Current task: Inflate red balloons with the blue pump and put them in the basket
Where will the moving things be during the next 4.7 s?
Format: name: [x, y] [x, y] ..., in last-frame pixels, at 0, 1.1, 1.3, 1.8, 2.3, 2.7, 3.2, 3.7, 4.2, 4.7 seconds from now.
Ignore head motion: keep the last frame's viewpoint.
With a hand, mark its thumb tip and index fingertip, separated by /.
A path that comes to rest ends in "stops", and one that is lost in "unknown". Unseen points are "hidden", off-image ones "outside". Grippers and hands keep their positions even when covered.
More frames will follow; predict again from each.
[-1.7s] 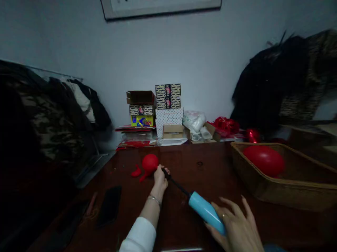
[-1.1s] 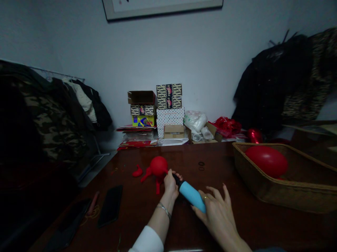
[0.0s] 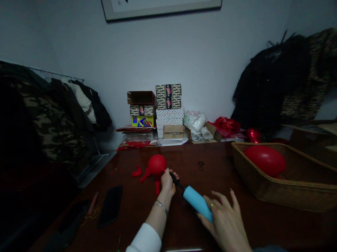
blue hand pump: [195, 200] [203, 209] [199, 203] [190, 195] [198, 207] [201, 208] [191, 195] [199, 206] [198, 202] [190, 196]
left hand: [169, 168]/[171, 171] [163, 166]/[164, 168] [167, 166]/[169, 169] [171, 168]/[172, 171] [163, 166]/[164, 168] [165, 166]/[167, 168] [173, 169]/[174, 172] [164, 166]/[165, 169] [168, 166]/[169, 169] [171, 168]/[172, 171]
right hand: [202, 213]/[203, 199] [214, 228]/[213, 208] [207, 219]/[208, 203] [194, 203]/[196, 192] [209, 223]/[209, 206] [211, 225]/[212, 208] [196, 204]/[198, 192] [208, 223]/[208, 205] [206, 215]/[207, 201] [196, 204]/[197, 192]

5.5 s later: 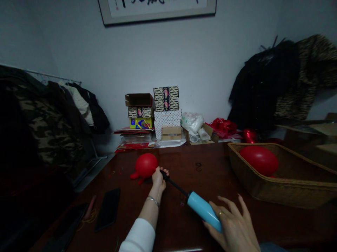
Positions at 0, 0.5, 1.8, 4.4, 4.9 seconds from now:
red balloon: [147, 166] [155, 168] hidden hidden [153, 167]
blue hand pump: [199, 206] [188, 195] [190, 197] [188, 197] [184, 193]
left hand: [161, 167]/[162, 169] [169, 170]/[171, 173] unknown
right hand: [208, 221]/[208, 204] [191, 202]/[194, 191] [196, 206]/[196, 193] [195, 207]/[196, 195] [186, 201]/[190, 190]

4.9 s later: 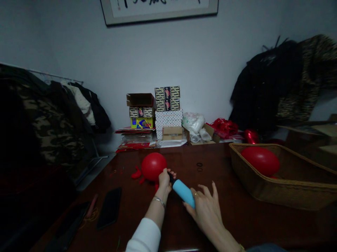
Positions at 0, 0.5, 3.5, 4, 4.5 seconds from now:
red balloon: [154, 167] [146, 163] hidden [155, 161] [153, 163]
blue hand pump: [185, 193] [196, 209] [200, 209] [189, 195] [191, 199]
left hand: [168, 169]/[169, 170] [161, 165]/[162, 166] unknown
right hand: [187, 201]/[191, 190] [206, 227]/[207, 209] [210, 225]/[210, 209] [193, 203]/[196, 192] [196, 212]/[198, 198]

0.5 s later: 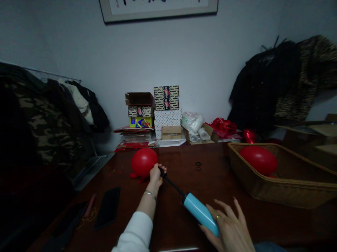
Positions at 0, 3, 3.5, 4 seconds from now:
red balloon: [145, 162] hidden [153, 161] [152, 162]
blue hand pump: [195, 209] [199, 208] [187, 194] [190, 199]
right hand: [205, 226]/[205, 208] [208, 224]/[208, 208] [192, 202]/[194, 192] [195, 211]/[197, 197]

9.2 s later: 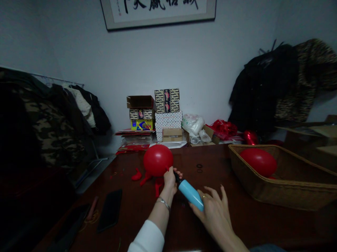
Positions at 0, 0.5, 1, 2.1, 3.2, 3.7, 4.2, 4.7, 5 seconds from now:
red balloon: hidden [156, 163] [151, 164] hidden [156, 166] [154, 166] [152, 167] [144, 173] [151, 169]
blue hand pump: [191, 195] [192, 200] [202, 211] [193, 202] [189, 197] [189, 199] [191, 200] [210, 196] [220, 190]
right hand: [194, 203]/[197, 192] [197, 210]/[199, 198] [211, 229]/[211, 212] [199, 213]/[201, 200] [193, 206]/[196, 194] [193, 208]/[195, 195] [196, 210]/[198, 197] [211, 204]/[217, 195] [219, 194]/[225, 191]

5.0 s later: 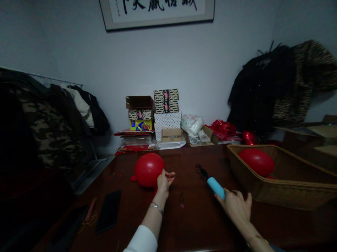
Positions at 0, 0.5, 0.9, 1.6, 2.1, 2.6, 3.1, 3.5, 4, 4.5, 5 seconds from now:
red balloon: [150, 170] [154, 169] [155, 169] [172, 169] [197, 182] [180, 204] [179, 179] [179, 188] [168, 182] [166, 201] [160, 200]
blue hand pump: [219, 190] [223, 193] [224, 195] [220, 200] stops
left hand: [165, 170]/[167, 175] [168, 172]/[170, 179] [168, 173]/[170, 180] [178, 176]/[174, 186] [179, 187]/[174, 201] [176, 191]/[182, 183] [169, 179]/[170, 172] [169, 184]/[175, 174] [164, 181]/[167, 171] [166, 187]/[171, 178] [168, 188]/[172, 183]
right hand: [218, 194]/[224, 192] [222, 197]/[229, 199] [220, 196]/[230, 189] [190, 190]/[191, 172] [184, 192]/[181, 176] [177, 207]/[181, 172] [181, 189]/[179, 172] [176, 193]/[174, 173] [179, 192]/[181, 170] [163, 204]/[174, 168] [166, 208]/[177, 167]

